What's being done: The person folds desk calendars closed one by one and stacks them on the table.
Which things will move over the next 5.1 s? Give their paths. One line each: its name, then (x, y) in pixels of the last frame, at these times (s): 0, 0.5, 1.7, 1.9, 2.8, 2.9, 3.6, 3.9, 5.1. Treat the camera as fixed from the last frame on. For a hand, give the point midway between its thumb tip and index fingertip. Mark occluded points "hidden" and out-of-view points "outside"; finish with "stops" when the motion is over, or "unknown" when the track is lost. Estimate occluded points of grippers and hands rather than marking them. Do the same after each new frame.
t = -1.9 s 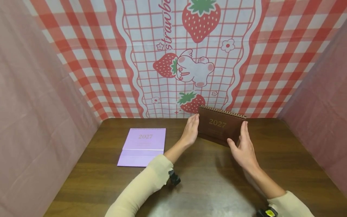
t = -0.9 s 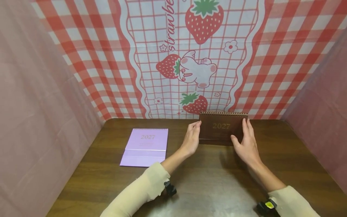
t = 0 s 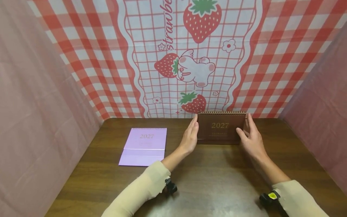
brown 2027 desk calendar: (220, 128) (220, 128) (211, 130) (208, 131) (198, 133) stops
left hand: (200, 118) (201, 117) (189, 121) (187, 121) (176, 122) (175, 122) (174, 122) (174, 119) (177, 125)
right hand: (245, 119) (244, 120) (233, 125) (231, 125) (221, 129) (220, 130) (223, 123) (223, 121) (222, 125)

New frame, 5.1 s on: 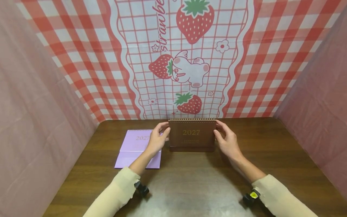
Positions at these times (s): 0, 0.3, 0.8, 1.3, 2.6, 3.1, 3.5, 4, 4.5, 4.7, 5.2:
brown 2027 desk calendar: (192, 134) (192, 136) (192, 136) (192, 137) (194, 145) stops
left hand: (173, 125) (173, 126) (173, 126) (173, 126) (175, 134) (175, 137) stops
right hand: (218, 125) (218, 125) (218, 125) (217, 125) (215, 132) (213, 132) stops

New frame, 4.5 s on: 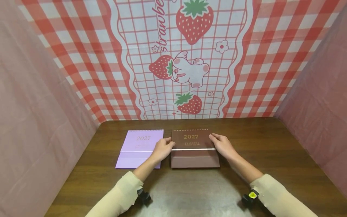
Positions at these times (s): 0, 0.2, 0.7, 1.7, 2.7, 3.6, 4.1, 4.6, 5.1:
left hand: (176, 139) (176, 138) (176, 138) (193, 143) (193, 148) (193, 147) (193, 148) (194, 147) (186, 141)
right hand: (213, 133) (212, 133) (212, 134) (196, 140) (195, 148) (193, 145) (193, 146) (194, 146) (200, 136)

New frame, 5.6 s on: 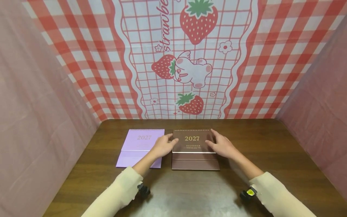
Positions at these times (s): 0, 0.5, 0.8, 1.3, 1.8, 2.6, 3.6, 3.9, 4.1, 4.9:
brown 2027 desk calendar: (194, 149) (194, 149) (194, 149) (193, 146) (193, 146) (190, 144) (166, 143) (159, 143) (154, 144) (142, 143)
left hand: (179, 135) (179, 136) (179, 134) (179, 134) (180, 136) (180, 142) (158, 140) (152, 139) (147, 140) (136, 137)
right hand: (211, 133) (209, 136) (209, 136) (210, 135) (209, 138) (203, 141) (181, 140) (173, 140) (169, 140) (158, 140)

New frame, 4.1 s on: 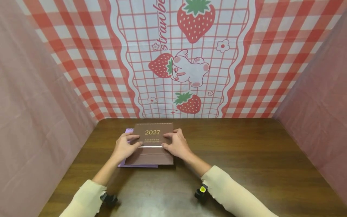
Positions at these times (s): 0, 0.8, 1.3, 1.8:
brown 2027 desk calendar: (151, 143) (140, 142) stops
left hand: (145, 139) (133, 136) stops
right hand: (166, 140) (155, 139) (156, 140) (157, 142)

